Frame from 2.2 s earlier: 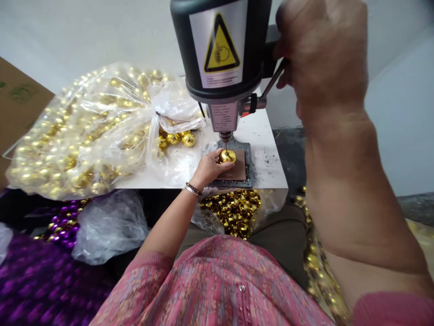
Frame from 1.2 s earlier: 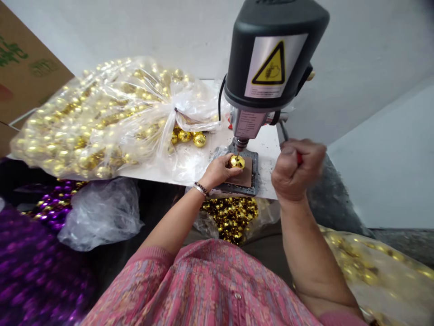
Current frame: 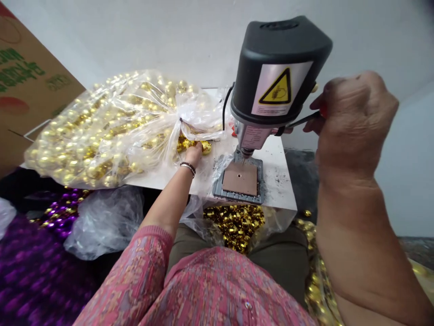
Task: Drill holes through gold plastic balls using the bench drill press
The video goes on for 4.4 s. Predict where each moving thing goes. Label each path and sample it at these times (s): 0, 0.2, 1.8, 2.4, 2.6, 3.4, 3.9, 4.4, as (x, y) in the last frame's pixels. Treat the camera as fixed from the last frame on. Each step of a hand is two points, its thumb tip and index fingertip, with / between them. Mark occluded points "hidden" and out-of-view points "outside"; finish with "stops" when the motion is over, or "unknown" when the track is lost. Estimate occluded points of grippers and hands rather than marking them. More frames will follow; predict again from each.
drill press feed lever with red grip: (307, 119) (306, 120) (306, 105) (302, 147) (298, 149) (306, 120) (307, 123) (305, 126)
gold plastic ball: (205, 147) (211, 147) (239, 171) (241, 170) (242, 171) (239, 177) hidden hidden
left hand: (201, 142)/(203, 148) (214, 146)/(212, 148) (238, 180)/(240, 164) (241, 181)/(243, 166) (240, 181)/(243, 166) (240, 187)/(241, 174) (195, 148)/(197, 145) (202, 150)/(198, 145)
right hand: (331, 80)/(325, 105) (333, 82)/(330, 108) (328, 52)/(332, 71) (300, 150)/(296, 154) (298, 155)/(291, 157) (330, 82)/(330, 101) (327, 98)/(318, 114) (326, 109)/(314, 123)

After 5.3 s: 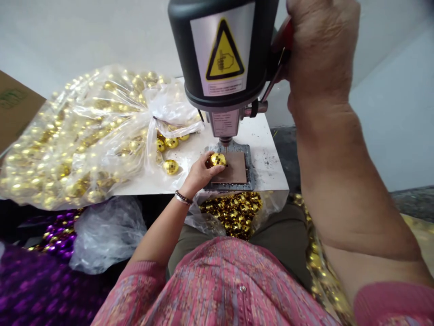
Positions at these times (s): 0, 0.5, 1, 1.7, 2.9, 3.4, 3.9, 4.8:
drill press feed lever with red grip: hidden hidden (276, 97) (273, 131) (277, 100) (274, 105) (273, 105) (277, 92)
gold plastic ball: (218, 161) (225, 161) (228, 161) (230, 161) hidden hidden hidden hidden
gold plastic ball: (171, 167) (171, 167) (171, 167) (171, 167) (154, 161) (171, 168) (176, 162) (220, 162)
left hand: (224, 166)/(218, 154) (226, 170)/(225, 155) (230, 171)/(230, 156) (230, 171)/(230, 153) (168, 159)/(171, 153) (181, 168)/(178, 163) (181, 154)/(184, 153) (225, 163)/(220, 153)

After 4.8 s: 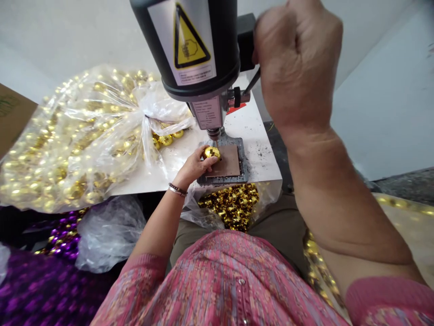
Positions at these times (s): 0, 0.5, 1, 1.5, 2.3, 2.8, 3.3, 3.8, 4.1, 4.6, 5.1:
drill press feed lever with red grip: (255, 80) (255, 74) (254, 69) (257, 109) (250, 127) (257, 84) (255, 91) (252, 92) (252, 92) (255, 79) (256, 79)
gold plastic ball: (212, 155) (216, 151) (220, 154) (216, 154) (212, 157) (207, 174) hidden hidden hidden hidden hidden
gold plastic ball: (166, 139) (166, 139) (166, 139) (166, 139) (166, 139) (166, 139) (166, 139) (174, 140) (193, 153) (213, 155) (221, 154)
left hand: (218, 157)/(214, 148) (219, 158)/(216, 151) (226, 162)/(222, 148) (227, 162)/(225, 153) (227, 162)/(225, 152) (228, 182)/(224, 169) (168, 143)/(170, 136) (176, 148)/(173, 141) (191, 155)/(195, 145) (216, 158)/(213, 145) (225, 161)/(222, 147)

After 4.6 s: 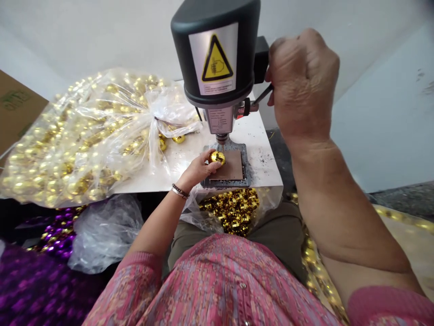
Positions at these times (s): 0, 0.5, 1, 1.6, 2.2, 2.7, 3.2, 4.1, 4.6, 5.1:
drill press feed lever with red grip: (266, 92) (266, 92) (266, 122) (261, 128) (267, 92) (265, 95) (265, 96) (263, 85) (263, 80) (264, 80)
gold plastic ball: (218, 158) (225, 159) (225, 159) (226, 158) (223, 170) hidden hidden hidden hidden hidden
gold plastic ball: (179, 139) (179, 139) (179, 139) (179, 139) (179, 139) (175, 140) (187, 146) (215, 160) (221, 158) (225, 157)
left hand: (220, 162)/(218, 149) (228, 165)/(226, 152) (231, 166)/(228, 153) (230, 166)/(229, 154) (230, 180)/(228, 167) (184, 143)/(183, 137) unknown
right hand: (270, 37)/(281, 70) (268, 36)/(283, 68) (262, 124)/(266, 130) (261, 142)/(256, 142) (278, 41)/(275, 63) (277, 51)/(274, 77) (277, 54)/(282, 82) unknown

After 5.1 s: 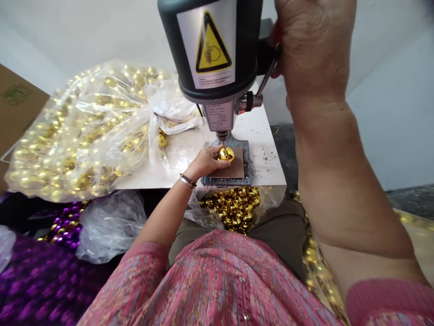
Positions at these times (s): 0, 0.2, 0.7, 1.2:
drill press feed lever with red grip: (269, 71) (268, 90) (270, 120) (264, 126)
right hand: outside/(287, 14) (282, 34)/(304, 56) (267, 126)/(263, 128) (264, 142)/(259, 139)

